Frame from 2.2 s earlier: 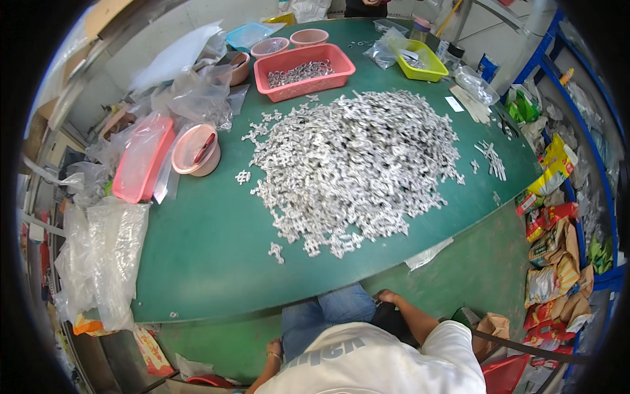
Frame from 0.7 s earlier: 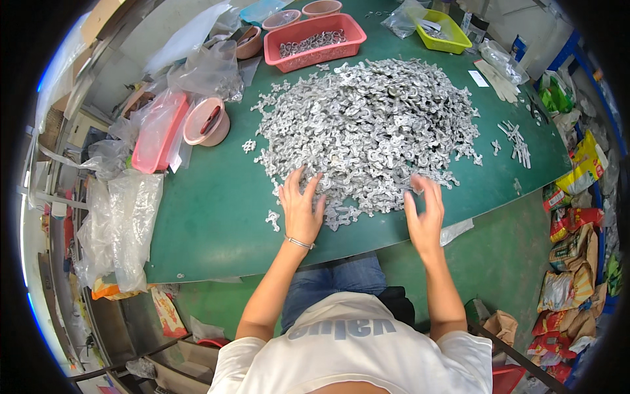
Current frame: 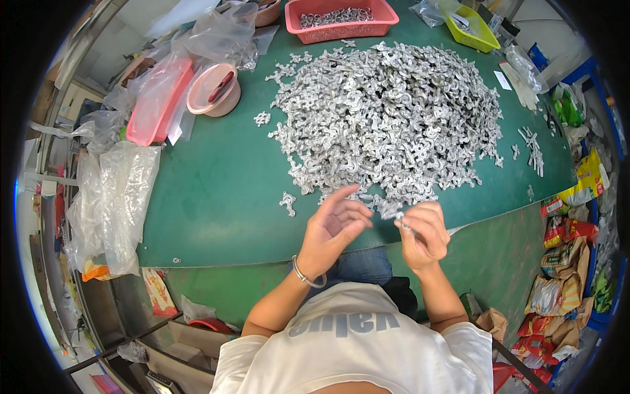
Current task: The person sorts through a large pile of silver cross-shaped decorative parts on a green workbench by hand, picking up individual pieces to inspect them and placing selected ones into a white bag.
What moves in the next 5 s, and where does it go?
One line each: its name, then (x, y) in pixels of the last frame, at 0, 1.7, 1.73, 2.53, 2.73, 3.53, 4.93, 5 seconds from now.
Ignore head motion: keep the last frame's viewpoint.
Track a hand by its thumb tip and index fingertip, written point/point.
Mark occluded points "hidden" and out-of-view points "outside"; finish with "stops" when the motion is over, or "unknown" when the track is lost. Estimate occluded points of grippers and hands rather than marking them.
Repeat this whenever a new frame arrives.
silver cross pendant: (404, 222) (383, 250) (384, 249) (382, 244) (383, 245) (365, 246) (206, 215) (207, 216)
left hand: (361, 223)/(357, 188) (373, 261)/(372, 226) (374, 261)/(373, 226) (362, 236)/(368, 234) (358, 231)/(368, 237) (344, 224)/(353, 233) (211, 211)/(205, 205) (215, 213)/(209, 207)
right hand: (399, 219)/(405, 218) (398, 250)/(404, 243) (399, 250)/(404, 242) (401, 241)/(394, 245) (402, 243)/(393, 251) (380, 257)/(373, 258) (317, 225)/(318, 211) (304, 221)/(306, 208)

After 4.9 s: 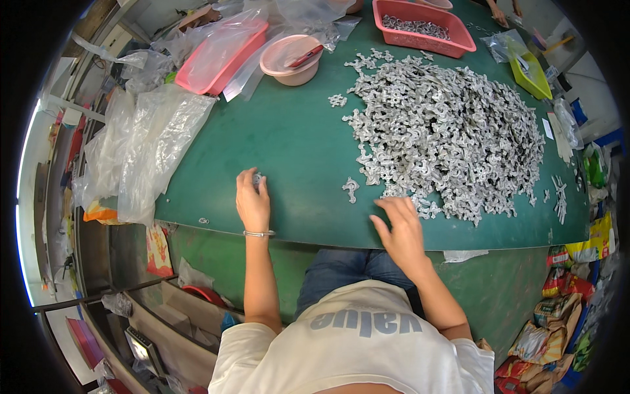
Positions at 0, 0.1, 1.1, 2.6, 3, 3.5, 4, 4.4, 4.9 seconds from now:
silver cross pendant: (350, 189) (350, 189) (391, 237) (406, 246) (405, 247) (407, 244) (409, 245) stops
left hand: (260, 178)/(254, 170) (264, 181)/(258, 174) (376, 249)/(382, 220) (397, 259)/(403, 232) (385, 240)/(395, 241) (384, 232)/(398, 241) (386, 231)/(399, 241) (386, 229)/(400, 240) (382, 227)/(398, 241)
right hand: (378, 217)/(382, 205) (364, 210)/(370, 198) (402, 249)/(404, 232) (413, 257)/(421, 244) (422, 249)/(415, 249) (428, 244)/(416, 249) (429, 244)/(417, 250) (425, 253)/(417, 255) (422, 256)/(414, 254)

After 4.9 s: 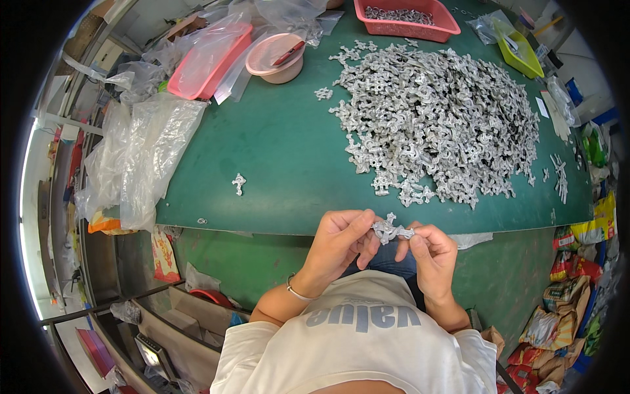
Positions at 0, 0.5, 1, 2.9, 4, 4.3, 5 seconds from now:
silver cross pendant: (391, 230) (286, 198) (246, 188) stops
silver cross pendant: hidden (408, 196) (404, 195) (406, 259) (415, 241) stops
left hand: (366, 211)/(385, 225) (283, 201)/(288, 189) (298, 197)/(302, 183) (393, 288)/(393, 260) (397, 251)/(400, 224) (397, 256)/(405, 219) (397, 259)/(404, 221)
right hand: (411, 239)/(403, 238) (401, 204)/(405, 192) (406, 195)/(406, 192) (420, 244)/(411, 238) (418, 266)/(429, 254) (427, 266)/(432, 256) (426, 264)/(432, 256)

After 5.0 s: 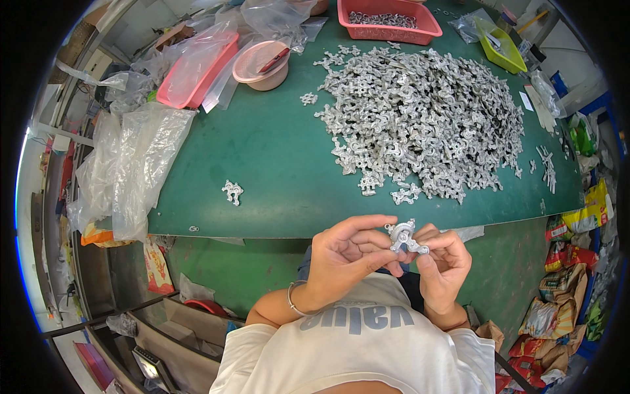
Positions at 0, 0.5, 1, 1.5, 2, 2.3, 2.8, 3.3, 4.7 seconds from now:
silver cross pendant: (406, 237) (244, 195) (235, 190) stops
square silver lattice cross: (369, 183) (369, 183) (369, 183) (368, 194) (319, 161) (329, 140) stops
silver cross pendant: hidden hidden hidden hidden hidden hidden (361, 172) (415, 180) (371, 224)
left hand: (387, 253)/(390, 216) (244, 199)/(244, 188) (309, 207)/(306, 192) (363, 208)/(360, 190) (317, 166)/(315, 160) (332, 143)/(328, 132) (333, 171)/(331, 151) (395, 207)/(393, 184) (360, 222)/(370, 221)
right hand: (416, 257)/(421, 249) (387, 212)/(391, 203) (369, 199)/(372, 191) (384, 197)/(376, 197) (375, 186)/(376, 173) (363, 176)/(366, 158) (377, 178)/(377, 168) (415, 201)/(412, 187) (397, 224)/(392, 224)

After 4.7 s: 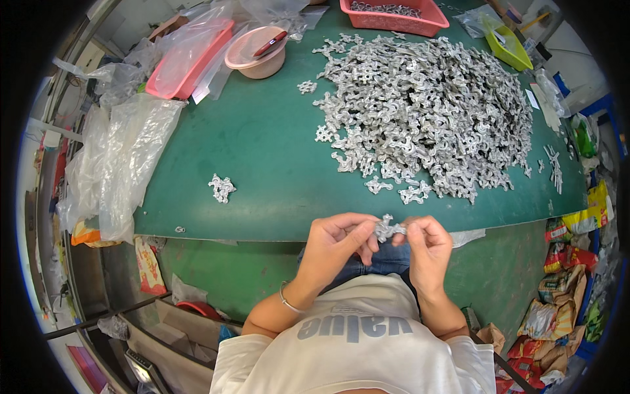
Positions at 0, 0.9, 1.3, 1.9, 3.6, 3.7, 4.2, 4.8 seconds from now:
silver cross pendant: (388, 229) (236, 191) (236, 191) (236, 191) hidden hidden hidden hidden
silver cross pendant: hidden (394, 220) (390, 228) (397, 235) (240, 199) stops
silver cross pendant: (413, 194) (413, 194) (413, 194) (413, 194) (395, 230) stops
left hand: (367, 224)/(378, 223) (358, 231)/(359, 202) (375, 228)/(377, 217) (375, 229)/(382, 221) (384, 237)/(388, 216) (385, 238)/(388, 216) (381, 232)/(388, 223) (380, 228)/(387, 222)
right hand: (408, 227)/(402, 226) (404, 213)/(388, 221) (408, 233)/(392, 221) (406, 250)/(400, 230) (412, 236)/(403, 231) (413, 235)/(403, 231) (423, 232)/(408, 242) (420, 232)/(405, 243)

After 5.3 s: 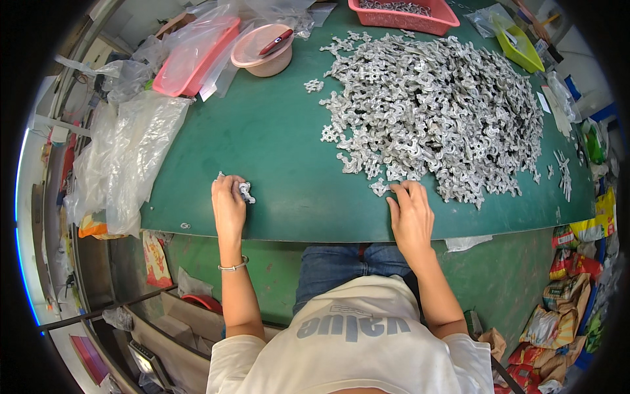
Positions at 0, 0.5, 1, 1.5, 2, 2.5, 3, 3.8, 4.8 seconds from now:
silver cross pendant: (380, 187) (381, 215) (390, 231) (389, 236) (392, 236) stops
left hand: (236, 183)/(240, 180) (374, 230)/(376, 202) (377, 240)/(382, 227) (370, 227)/(378, 234) (371, 229)/(380, 234) (369, 228)/(380, 235) (368, 227)/(379, 236) (376, 237)/(383, 225) (379, 244)/(385, 223)
right hand: (395, 199)/(398, 191) (396, 223)/(399, 214) (404, 237)/(405, 231) (411, 234)/(402, 238) (419, 232)/(404, 241) (424, 234)/(402, 241) (426, 237)/(403, 244) (419, 247)/(412, 239) (409, 249)/(410, 236)

